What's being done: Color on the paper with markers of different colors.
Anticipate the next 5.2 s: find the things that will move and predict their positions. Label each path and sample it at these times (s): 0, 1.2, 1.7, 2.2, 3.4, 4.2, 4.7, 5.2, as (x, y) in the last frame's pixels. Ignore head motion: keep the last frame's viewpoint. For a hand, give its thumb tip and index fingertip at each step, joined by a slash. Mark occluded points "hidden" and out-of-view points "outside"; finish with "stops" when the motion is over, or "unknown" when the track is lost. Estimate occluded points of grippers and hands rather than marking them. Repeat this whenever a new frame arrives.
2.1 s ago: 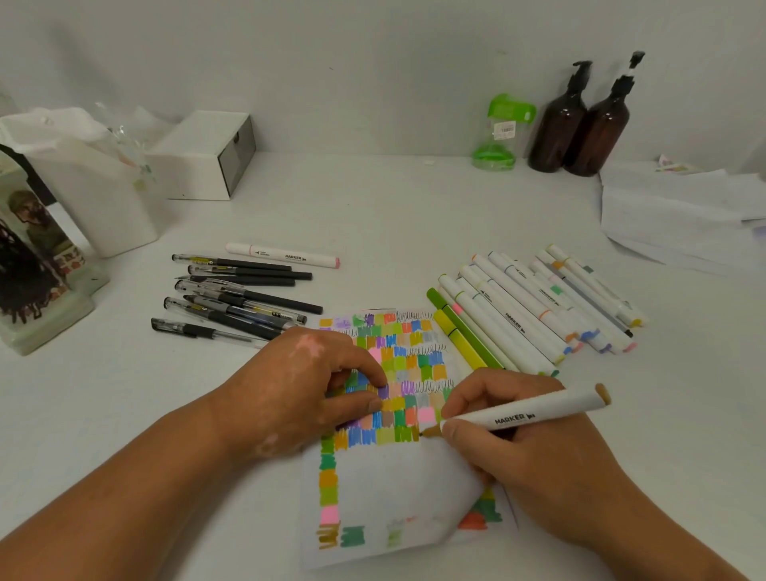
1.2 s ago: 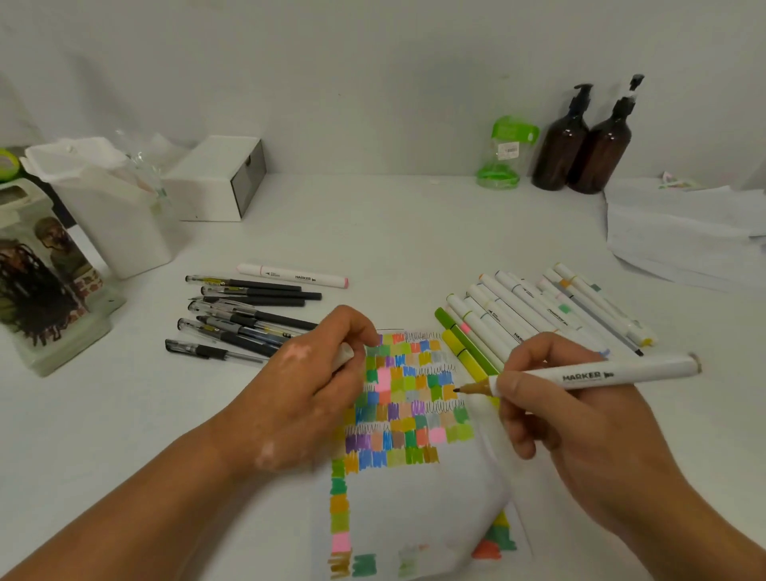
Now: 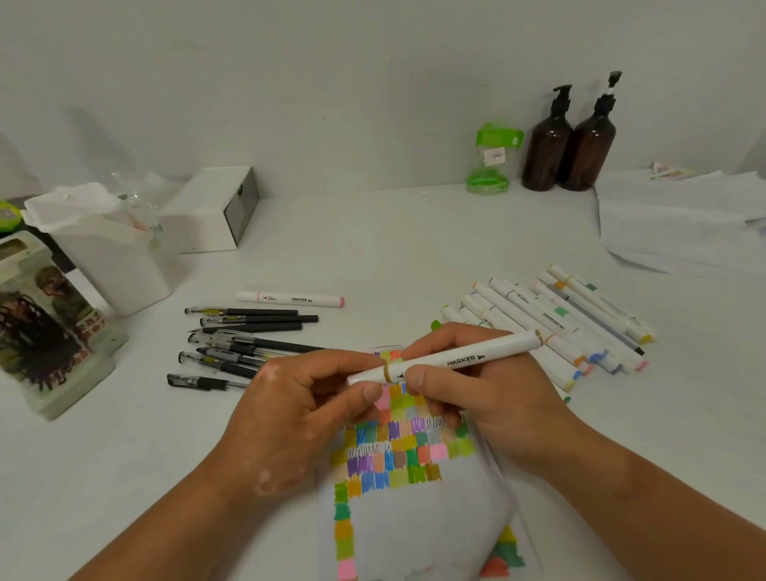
white marker with ochre-brown tip: (449, 359) (519, 311) hidden hidden hidden (522, 324) stops
white marker with pink tip: (291, 298) (291, 298) (291, 298) (281, 296) (424, 374) (550, 399) (539, 448) (539, 450)
left hand: (374, 395)/(386, 364) (359, 393)/(369, 365) (351, 381)/(360, 362) (346, 365)/(349, 360) (396, 382)/(412, 370) (431, 504)/(422, 407) (429, 539)/(428, 415) (429, 537)/(431, 416)
right hand: (409, 374)/(406, 364) (524, 315)/(522, 306) (440, 297)/(439, 300) (320, 295)/(309, 292) (446, 372)/(432, 358) (502, 408)/(471, 406) (459, 460)/(464, 456) (465, 464)/(469, 465)

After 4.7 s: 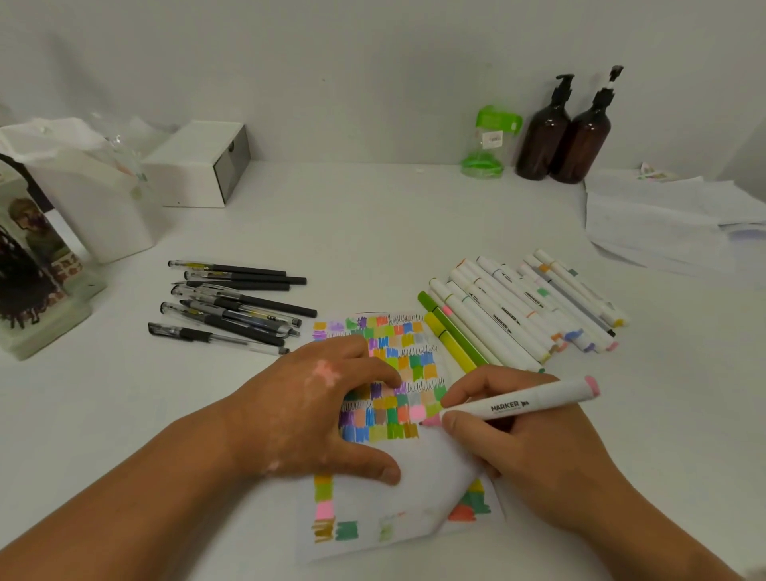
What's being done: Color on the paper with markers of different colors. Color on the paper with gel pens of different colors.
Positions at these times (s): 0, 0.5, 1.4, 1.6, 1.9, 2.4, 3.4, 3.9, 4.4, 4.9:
white marker with pink tip: (515, 404) (513, 406) (518, 400) (519, 400) (563, 346) (484, 299) (433, 316) (206, 346) outside outside
left hand: (405, 483)/(411, 375) (405, 482)/(413, 377) (405, 483)/(413, 378) (404, 480)/(412, 376) (368, 372)/(378, 324) (362, 357)/(361, 315) (373, 344)/(371, 328) (100, 424)/(94, 392) outside outside
right hand: (437, 416)/(443, 411) (443, 420)/(447, 420) (444, 407)/(462, 423) (446, 414)/(465, 429) (480, 357)/(482, 364) (430, 308)/(422, 310) (394, 320)/(393, 324) (342, 413)/(342, 398) outside outside

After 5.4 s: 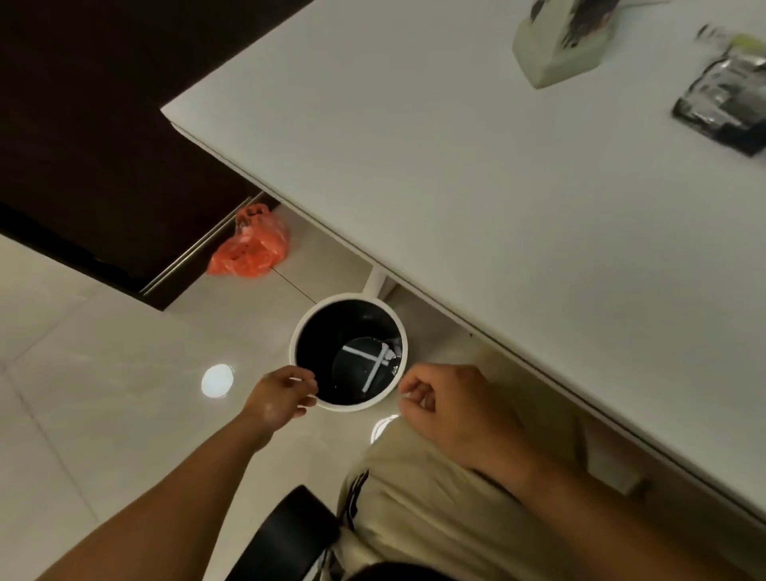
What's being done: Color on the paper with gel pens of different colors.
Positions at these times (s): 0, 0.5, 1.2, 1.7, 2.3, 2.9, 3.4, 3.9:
clear gel pen with black grip and cap: (753, 152) (753, 152) outside outside outside outside outside outside
left hand: (312, 387)/(314, 383) (360, 378)/(363, 350) (726, 132)/(751, 101) outside outside outside outside outside
right hand: (402, 400)/(402, 391) (628, 572)/(625, 551) outside outside outside outside outside outside

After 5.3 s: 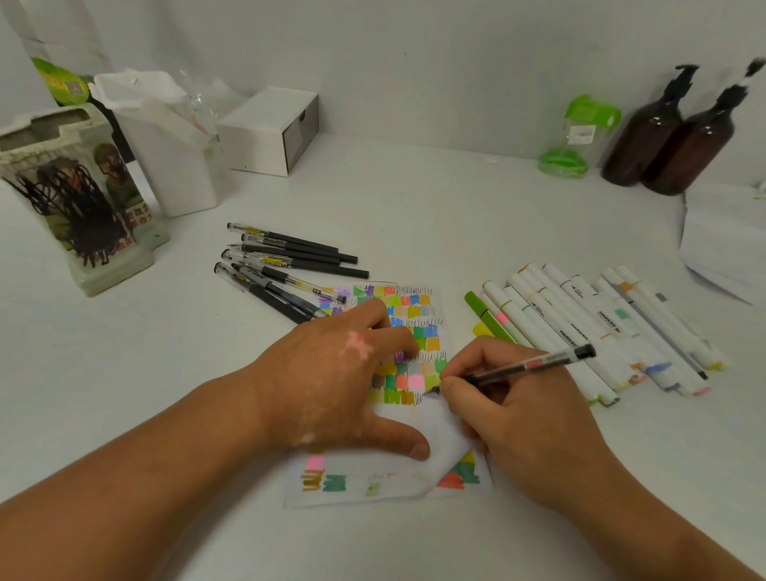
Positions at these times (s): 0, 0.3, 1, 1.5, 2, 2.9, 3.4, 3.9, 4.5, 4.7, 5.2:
clear gel pen with black grip and cap: (512, 370) (514, 371) (588, 331) (564, 337) (530, 344) (493, 377) (508, 402) stops
black gel pen with clear cap: (266, 296) (266, 296) (266, 296) (266, 296) (266, 296) (266, 296) (277, 311) (411, 307) (496, 308) (521, 305) (478, 347)
left hand: (436, 455)/(423, 347) (437, 457)/(424, 348) (402, 325)/(449, 308) (431, 358)/(442, 301) (434, 367)/(442, 320) (288, 278)/(300, 263) (294, 312)/(308, 304) (391, 313)/(411, 306) (439, 386)/(434, 325) (429, 445)/(424, 338) (404, 426)/(397, 322)
right hand: (443, 382)/(443, 393) (446, 384)/(446, 394) (528, 339)/(515, 337) (490, 342)/(489, 344) (469, 350)/(472, 352) (486, 372)/(478, 362) (430, 321)/(435, 318) (435, 316)/(431, 291) (463, 305)/(473, 318) (500, 307)/(455, 302) (410, 366)/(412, 366)

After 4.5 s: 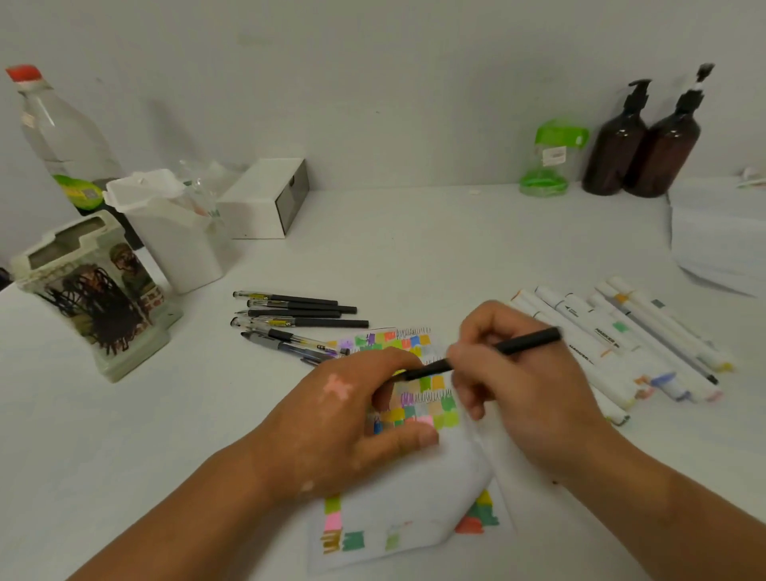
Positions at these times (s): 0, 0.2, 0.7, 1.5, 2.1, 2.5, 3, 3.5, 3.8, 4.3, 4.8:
black gel pen with clear cap: (473, 357) (497, 350) (470, 390) (468, 395) (503, 358) (516, 341) (500, 345) (459, 357) (457, 354) (111, 439) outside
left hand: (442, 431)/(432, 369) (441, 493)/(426, 380) (416, 475)/(399, 368) (416, 476)/(401, 364) (383, 386)/(367, 356) (370, 369)/(394, 348) (386, 384)/(400, 354) (403, 396)/(406, 357) (411, 386)/(406, 353) (85, 492)/(93, 438) outside
right hand: (452, 350)/(462, 361) (488, 347)/(445, 347) (415, 412)/(416, 412) (418, 414)/(420, 420) (444, 370)/(453, 374) (474, 354)/(469, 351) (463, 364)/(458, 356) (423, 380)/(422, 364) (428, 373)/(420, 355) (269, 552)/(263, 515) outside

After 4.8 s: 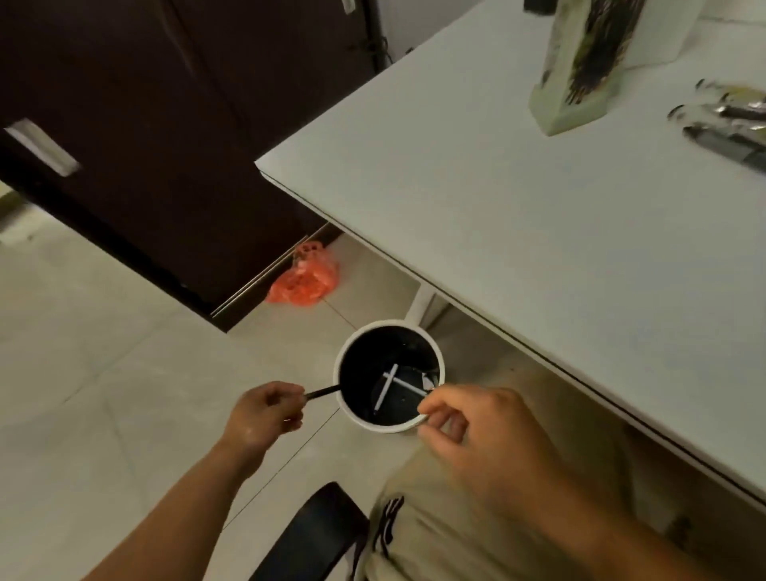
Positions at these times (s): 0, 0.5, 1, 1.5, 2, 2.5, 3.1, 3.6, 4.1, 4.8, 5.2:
grey retractable gel pen: (736, 147) (736, 147) (736, 147) (736, 147) outside outside outside outside outside outside outside
left hand: (300, 402)/(304, 399) (363, 412)/(358, 406) (344, 381)/(348, 375) (599, 261)/(611, 245) (758, 146)/outside outside outside outside outside outside outside
right hand: (422, 433)/(417, 411) (445, 415)/(441, 400) (437, 442)/(432, 427) outside outside outside unknown

